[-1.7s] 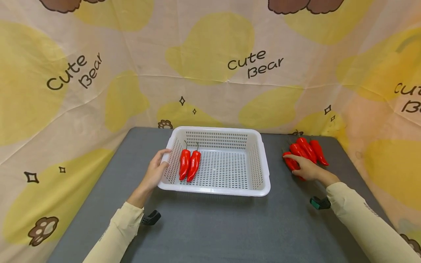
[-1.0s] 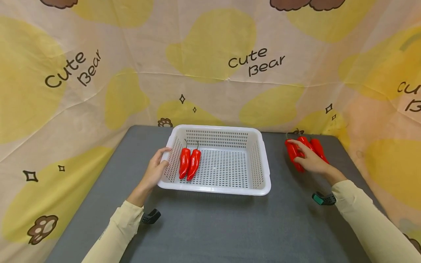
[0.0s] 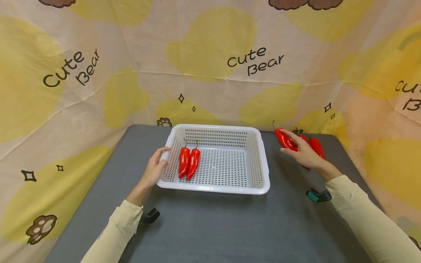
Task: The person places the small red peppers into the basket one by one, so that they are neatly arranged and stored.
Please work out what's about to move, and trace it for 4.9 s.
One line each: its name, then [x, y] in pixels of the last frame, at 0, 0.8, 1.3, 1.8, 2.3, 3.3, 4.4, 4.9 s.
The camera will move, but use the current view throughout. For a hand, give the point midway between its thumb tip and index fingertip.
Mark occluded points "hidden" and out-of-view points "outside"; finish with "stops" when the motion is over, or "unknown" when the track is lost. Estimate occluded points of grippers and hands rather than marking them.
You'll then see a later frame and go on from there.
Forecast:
red pepper: [285, 141] [279, 135] [271, 132] [262, 131] [251, 132] [230, 134] [213, 139] [208, 142]
right hand: [279, 140] [275, 128] [266, 128] [256, 129] [245, 130] [224, 132] [207, 135] [201, 140]

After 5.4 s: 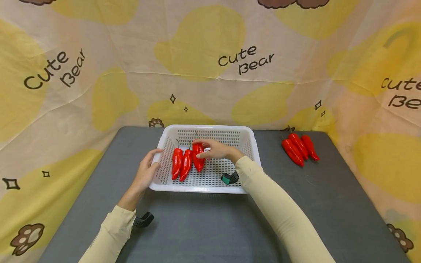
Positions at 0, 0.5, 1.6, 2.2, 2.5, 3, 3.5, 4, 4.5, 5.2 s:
red pepper: [199, 156] [199, 164] stops
right hand: [192, 151] [192, 157] [193, 159] [193, 157] [194, 155] [197, 150] [210, 143] [226, 137] [247, 132] [269, 134]

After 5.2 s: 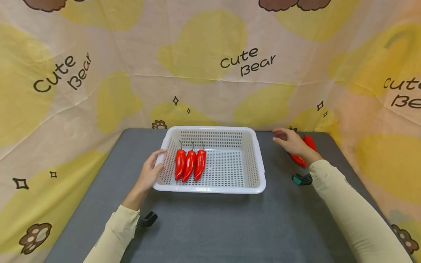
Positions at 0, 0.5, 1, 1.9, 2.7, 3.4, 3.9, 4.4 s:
red pepper: [299, 159] [299, 159] [293, 149] [287, 154] [282, 139] [273, 133] [267, 128] [255, 130]
right hand: [271, 135] [283, 135] [287, 145] [281, 153] [277, 135] [267, 129] [261, 125] [254, 125]

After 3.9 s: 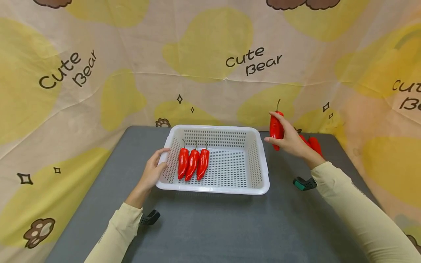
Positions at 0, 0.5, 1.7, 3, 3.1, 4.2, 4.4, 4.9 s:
red pepper: [276, 130] [265, 131] [234, 131] [216, 141] [214, 140] [212, 158] [213, 161] [214, 164]
right hand: [266, 126] [258, 126] [230, 126] [212, 133] [211, 133] [207, 153] [207, 156] [208, 158]

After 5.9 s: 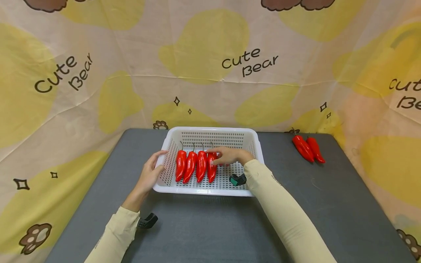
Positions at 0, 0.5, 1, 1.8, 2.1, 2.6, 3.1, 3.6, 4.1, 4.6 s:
red pepper: [303, 148] [303, 148] [303, 148] [303, 148] [303, 148] [303, 148] [303, 148] [303, 148] [302, 150] [294, 154]
right hand: [205, 158] [206, 160] [207, 158] [216, 140] [228, 134] [251, 127] [271, 129] [288, 132] [295, 142] [294, 148]

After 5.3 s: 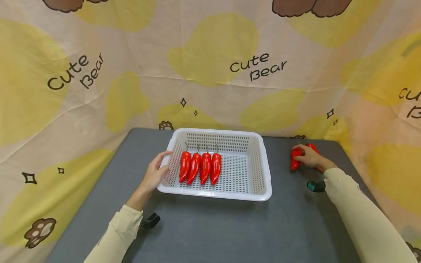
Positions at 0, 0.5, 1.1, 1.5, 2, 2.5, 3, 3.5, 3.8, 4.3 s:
red pepper: [295, 159] [296, 155] [292, 148] [286, 147] [277, 149] [263, 151] [249, 154] [240, 154] [232, 155] [228, 161]
right hand: [291, 153] [291, 150] [287, 145] [283, 144] [276, 146] [264, 147] [248, 150] [238, 151] [232, 153] [227, 160]

